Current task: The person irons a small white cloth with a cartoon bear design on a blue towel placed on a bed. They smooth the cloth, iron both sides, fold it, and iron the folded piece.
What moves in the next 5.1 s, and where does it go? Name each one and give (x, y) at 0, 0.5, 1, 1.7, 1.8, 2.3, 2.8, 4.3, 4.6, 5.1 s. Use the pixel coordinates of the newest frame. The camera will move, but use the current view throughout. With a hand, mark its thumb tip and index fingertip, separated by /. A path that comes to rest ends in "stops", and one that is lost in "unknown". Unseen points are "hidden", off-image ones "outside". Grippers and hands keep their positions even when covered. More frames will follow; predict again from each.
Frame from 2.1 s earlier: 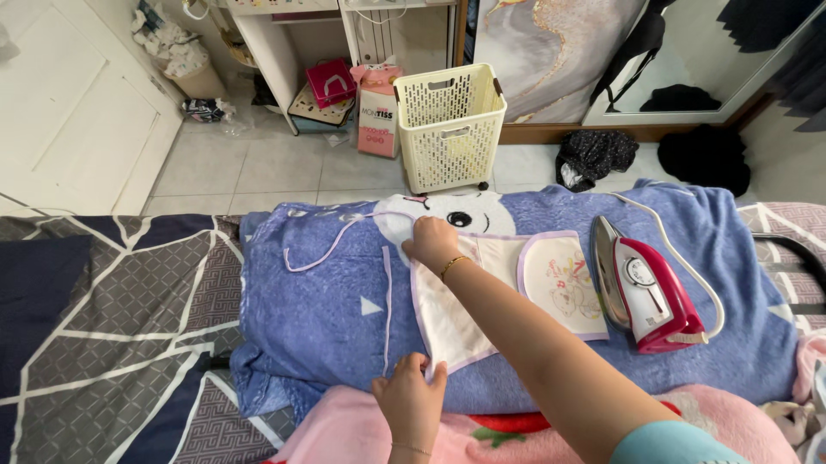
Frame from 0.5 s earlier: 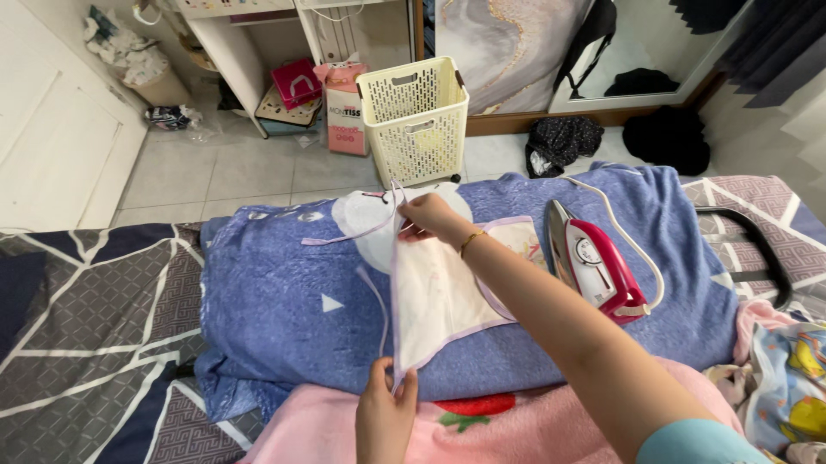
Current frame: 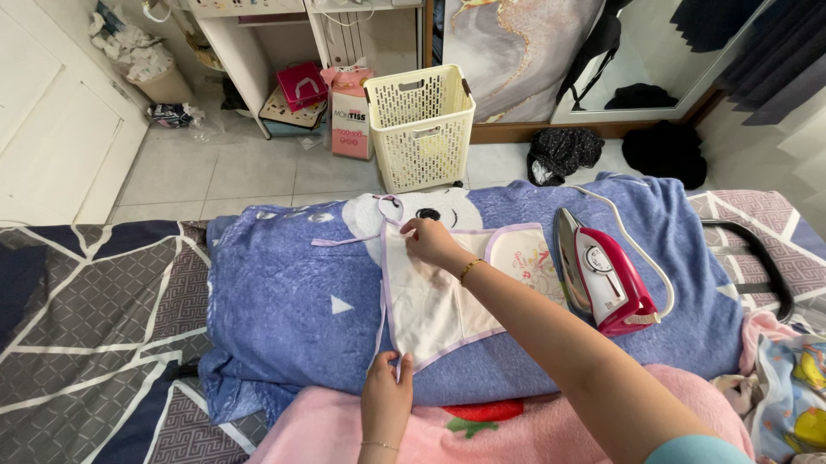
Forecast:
small white cloth with bear print and lilac ties: (458, 294) (479, 284) (516, 270) (531, 270) (533, 273) (499, 287) (474, 283) (460, 309) (460, 322) (447, 312)
left hand: (409, 355)/(394, 359) (437, 355)/(429, 354) (564, 345)/(548, 334) (492, 271)/(468, 263) (497, 265)/(475, 268) (443, 272)/(444, 274) (439, 249)/(446, 253) (386, 345)/(398, 326) (458, 387)/(456, 361) (448, 357)/(422, 350)
right hand: (409, 241)/(405, 233) (395, 234)/(408, 233) (516, 194)/(517, 192) (543, 274)/(551, 258) (537, 322)/(538, 311) (538, 289)/(544, 273) (481, 257)/(492, 261) (461, 379)/(458, 354) (466, 384)/(453, 358) (469, 250)/(462, 248)

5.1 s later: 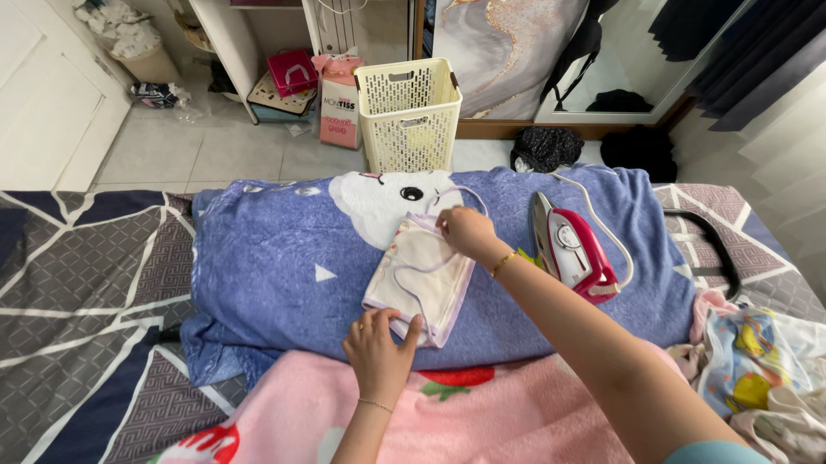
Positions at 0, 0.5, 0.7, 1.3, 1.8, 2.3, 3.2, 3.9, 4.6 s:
small white cloth with bear print and lilac ties: (421, 278) (424, 269) (425, 270) (433, 271) (454, 249) (438, 261) (436, 252) stops
pink and white clothes iron: (573, 251) (573, 251) (573, 251) (573, 251) (563, 252) (506, 259) (446, 286) (468, 267) (467, 263)
left hand: (421, 321)/(397, 316) (383, 284)/(372, 279) (382, 282)/(372, 279) (385, 276)/(377, 276) (410, 277)/(398, 275) (426, 319)/(417, 318) (409, 312)/(400, 313) (413, 284)/(390, 254) (407, 289)/(374, 264)
right hand: (446, 228)/(439, 227) (466, 156)/(464, 154) (451, 169)/(446, 160) (493, 221)/(500, 221) (561, 236)/(581, 212) (513, 242)/(506, 214) (444, 277)/(431, 255) (468, 256)/(456, 236) (467, 249)/(457, 231)

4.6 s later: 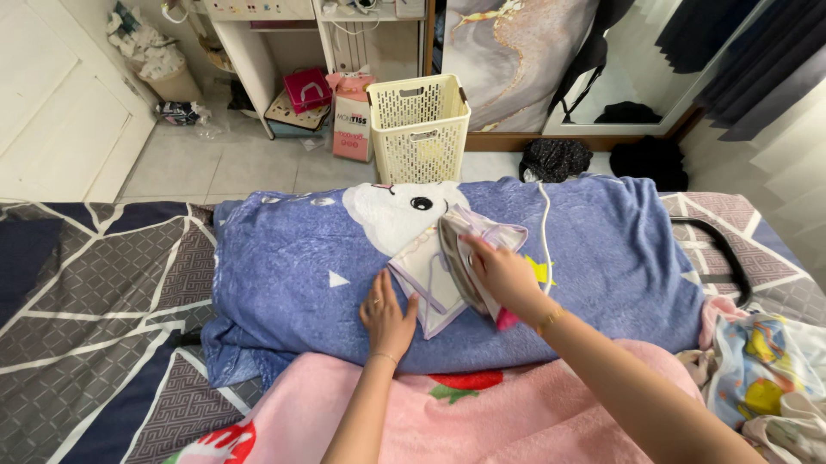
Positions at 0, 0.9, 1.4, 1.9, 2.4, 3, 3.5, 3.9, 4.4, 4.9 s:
small white cloth with bear print and lilac ties: (441, 264) (456, 254) (452, 271) (458, 275) (465, 272) (439, 271) (431, 282) (441, 270) (440, 272) (444, 261)
pink and white clothes iron: (475, 271) (565, 267) (562, 270) (560, 268) (559, 267) (498, 280) (445, 252) (497, 306) (491, 268) (451, 295)
left hand: (415, 296)/(384, 272) (419, 279)/(420, 285) (398, 274)/(392, 249) (452, 258)/(428, 235) (457, 258)/(450, 232) (426, 260)/(421, 233) (410, 249)/(399, 250) (416, 246)/(394, 253) (415, 264)/(410, 272) (385, 252)/(389, 267)
right hand: (474, 258)/(465, 240) (564, 239)/(564, 226) (564, 244)/(562, 229) (563, 243)/(560, 229) (562, 243)/(560, 228) (499, 269)/(486, 244) (446, 231)/(440, 218) (499, 295)/(492, 269) (489, 245)/(484, 230) (455, 281)/(441, 261)

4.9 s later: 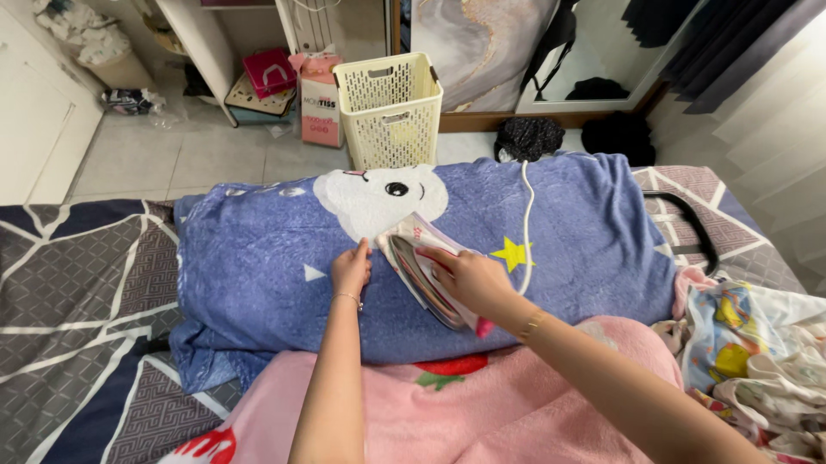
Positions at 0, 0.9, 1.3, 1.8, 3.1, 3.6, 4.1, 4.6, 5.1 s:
small white cloth with bear print and lilac ties: (419, 247) (419, 247) (419, 247) (416, 256) (441, 189) (414, 272) (414, 272) (406, 264) (424, 262)
pink and white clothes iron: (436, 281) (414, 269) (416, 257) (442, 251) (513, 252) (468, 264) (411, 233) (455, 271) (475, 228)
left hand: (366, 239)/(370, 254) (344, 246)/(360, 255) (342, 246)/(355, 252) (399, 245)/(383, 250) (430, 219)/(440, 209) (415, 333)/(421, 321) (375, 315)/(371, 307) (410, 290)/(390, 290) (422, 290)/(418, 293)
right hand: (440, 266)/(424, 246) (413, 265)/(405, 242) (413, 244)/(404, 225) (444, 231)/(436, 214) (508, 231)/(500, 213) (470, 254)/(457, 234) (411, 214)/(400, 196) (462, 257)/(450, 235) (477, 207)/(466, 191)

